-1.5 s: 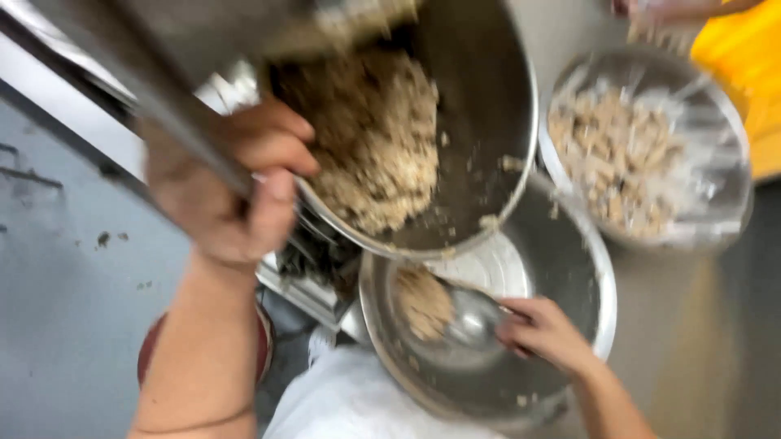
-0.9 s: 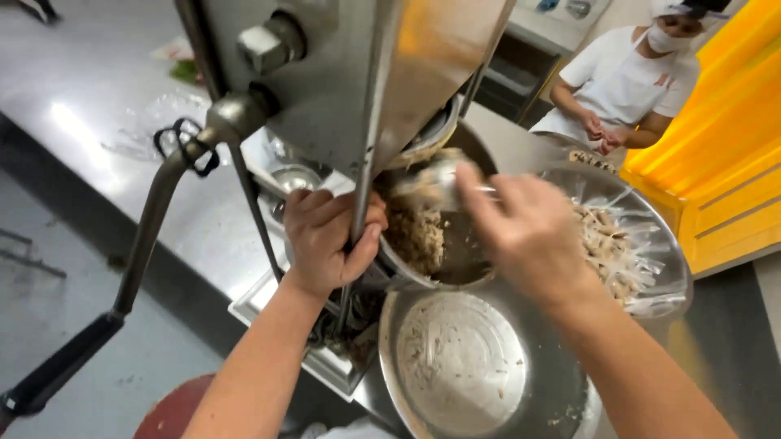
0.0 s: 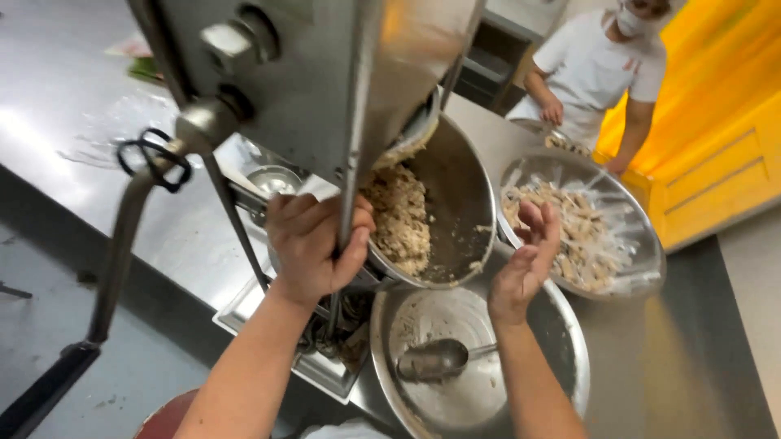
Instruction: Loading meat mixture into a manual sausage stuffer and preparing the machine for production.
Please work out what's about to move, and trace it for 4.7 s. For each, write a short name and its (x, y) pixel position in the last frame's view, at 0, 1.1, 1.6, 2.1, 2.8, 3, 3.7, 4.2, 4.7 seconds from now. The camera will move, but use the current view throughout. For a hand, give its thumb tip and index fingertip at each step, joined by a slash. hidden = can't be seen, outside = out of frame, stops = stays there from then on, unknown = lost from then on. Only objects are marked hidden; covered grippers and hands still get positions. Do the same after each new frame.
steel sausage stuffer cylinder: (409, 213) (322, 205) stops
white printed plastic bag: hidden (463, 216) (477, 212) (474, 169) (527, 243) (526, 251) (556, 286) (497, 319) (473, 326)
left hand: (366, 229)/(368, 226) (443, 204)/(435, 206) (477, 200)/(462, 199) (474, 141)/(472, 138) (511, 181)/(509, 172) (514, 187)/(513, 175) (495, 315)/(489, 242) (446, 305)/(451, 311) (435, 310)/(437, 320)
right hand: (529, 250)/(543, 207) (610, 409)/(617, 394) unknown

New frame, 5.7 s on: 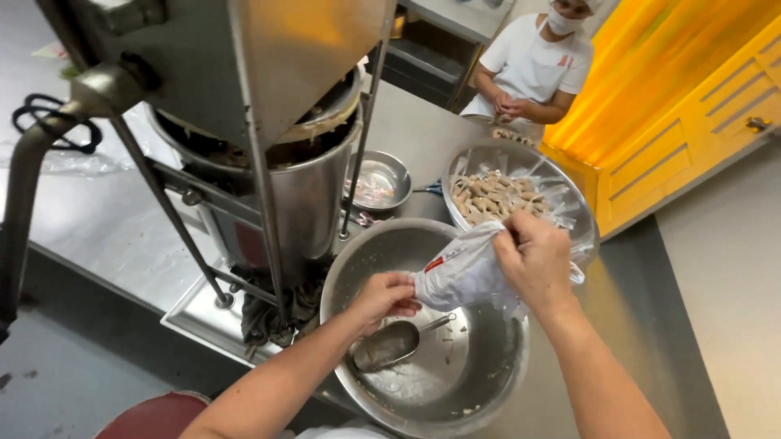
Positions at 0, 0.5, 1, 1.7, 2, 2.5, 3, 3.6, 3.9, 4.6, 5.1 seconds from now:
white printed plastic bag: (473, 271) (459, 274) (430, 250) (421, 277) (424, 252) (561, 274) (519, 306) (646, 331) (631, 313) (619, 304) (547, 321)
lump of ground meat mixture: hidden hidden hidden hidden (383, 311) (377, 296) stops
left hand: (413, 291)/(416, 283) (396, 247)/(398, 248) (370, 233)/(371, 237) (380, 241)/(384, 242) (373, 209)/(379, 211) (480, 307)/(482, 303) (475, 355)/(475, 353) (351, 300)/(357, 295) (335, 308)/(340, 305) (317, 339)/(312, 318) (312, 340)/(303, 317)
right hand: (499, 231)/(500, 236) (533, 246)/(529, 246) (494, 242)/(492, 243) (475, 253)/(474, 252) (511, 237)/(513, 238) (658, 315)/(676, 308) (570, 333)/(545, 332) (674, 376)/(691, 365) (624, 366)/(644, 359) (638, 377)/(636, 366) (546, 355)/(533, 334)

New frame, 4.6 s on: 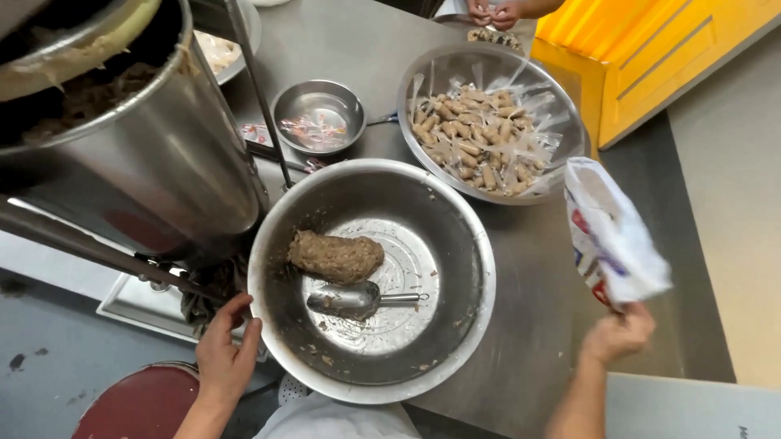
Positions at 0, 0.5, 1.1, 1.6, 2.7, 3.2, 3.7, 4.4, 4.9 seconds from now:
metal scoop: (349, 300) (349, 300) (344, 302) (364, 263) (350, 279) (328, 254) (333, 262) (320, 246) (322, 285)
white printed plastic bag: (610, 234) (530, 259) (518, 262) stops
lump of ground meat mixture: (336, 256) (336, 256) (336, 256) (310, 267) (313, 269) (296, 278) (310, 262) (302, 270) (295, 266)
left hand: (254, 322)/(248, 297) (247, 324)/(237, 298) (241, 327)/(240, 307) (279, 333)/(272, 323) (279, 340)/(275, 328) stops
right hand: (627, 311)/(626, 300) (529, 294)/(515, 273) (368, 304)/(396, 311) (410, 268)/(410, 268) (371, 275)/(382, 283) (376, 246)/(368, 245) (366, 269)/(365, 273) (340, 250)/(340, 257) (351, 277)/(360, 287)

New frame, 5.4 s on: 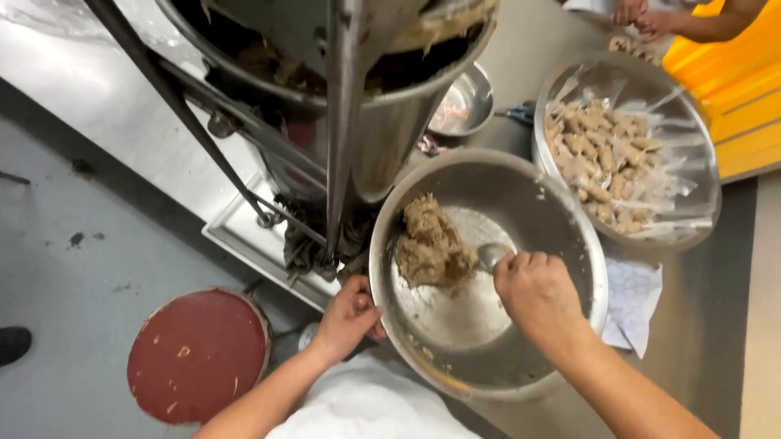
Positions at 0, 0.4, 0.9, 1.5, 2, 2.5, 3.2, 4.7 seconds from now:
metal scoop: (483, 259) (474, 274) (431, 252) (443, 237) (513, 243) (444, 272) (474, 240) (488, 270)
left hand: (382, 308)/(377, 295) (379, 300)/(375, 288) (379, 303)/(378, 284) (380, 297)/(379, 287) (384, 301)/(376, 288) (381, 296)/(373, 273) (375, 293)/(374, 277) (379, 281)/(371, 248)
right hand: (520, 275)/(513, 260) (499, 282)/(512, 287) (446, 266)/(447, 262) (478, 226)/(473, 240) (554, 246)/(551, 251) (474, 291)/(468, 279) (507, 252)/(507, 243) (507, 294)/(522, 288)

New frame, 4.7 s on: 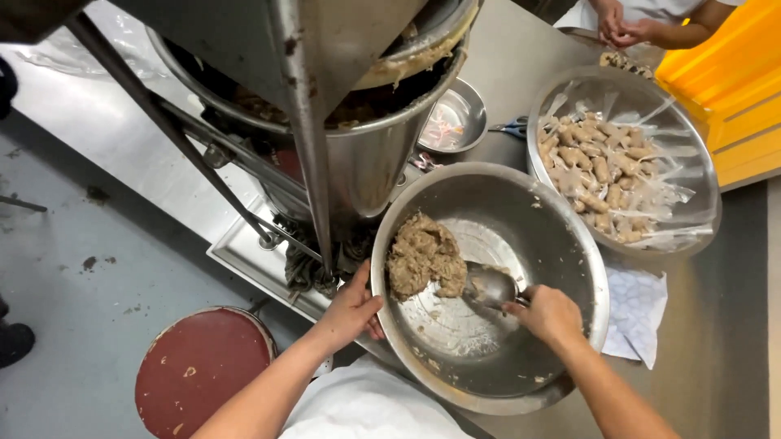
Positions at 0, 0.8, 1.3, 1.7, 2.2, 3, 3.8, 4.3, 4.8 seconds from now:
metal scoop: (488, 287) (440, 295) (497, 286) (558, 286) (705, 175) (534, 84) (515, 258) (448, 270) (422, 303)
steel sausage stuffer cylinder: (336, 140) (336, 140) (336, 140) (337, 125) (392, 137) (396, 158) (404, 109) (392, 110) (376, 113)
lump of ground meat mixture: (425, 257) (417, 271) (466, 266) (531, 262) (658, 144) (395, 149) (385, 114) (381, 113) (383, 127)
left hand: (379, 300)/(371, 267) (386, 303)/(370, 260) (408, 246)/(425, 224) (419, 132)/(423, 102) (477, 201)/(478, 213) (488, 229)/(491, 228) (459, 164)/(455, 194) (458, 169)/(457, 184) (471, 159)/(462, 188)
right hand: (508, 309)/(524, 304) (448, 314)/(465, 302) (513, 307)/(520, 316) (575, 309)/(580, 326) (727, 217)/(714, 216) (668, 73)/(640, 66) (546, 275)/(557, 271) (460, 295)/(472, 291) (441, 311)/(447, 328)

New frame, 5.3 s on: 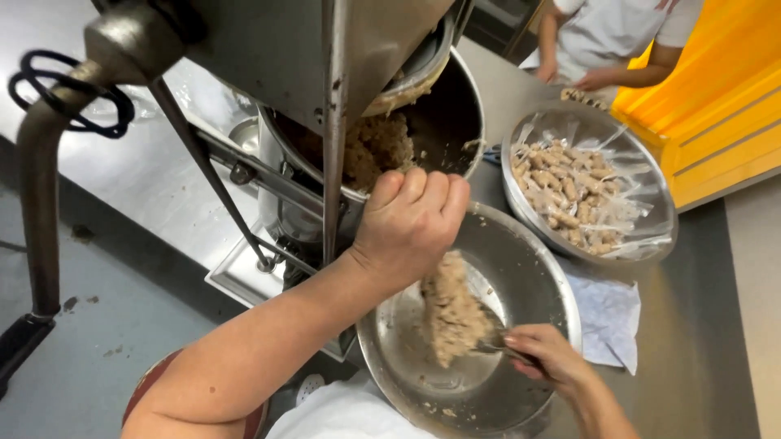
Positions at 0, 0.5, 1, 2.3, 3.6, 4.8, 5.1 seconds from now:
metal scoop: (476, 327) (523, 116) (549, 84) (500, 100) (571, 177) (579, 151) (584, 106)
steel sausage stuffer cylinder: (372, 146) (385, 182) (382, 161) (356, 166) (375, 164) stops
lump of ground meat mixture: (376, 146) (390, 175) (395, 161) (387, 138) (390, 153) stops
left hand: (439, 179)/(441, 203) (476, 232)/(472, 244) (463, 224)/(464, 232) (457, 185)/(449, 198) (463, 196)/(459, 227) (455, 190)/(454, 220) (459, 187)/(454, 218)
right hand: (502, 339)/(517, 351) (562, 139)/(573, 124) (605, 114)/(625, 82) (539, 146)/(546, 117) (632, 196)/(634, 195) (675, 144)/(685, 168) (633, 164)/(645, 146)

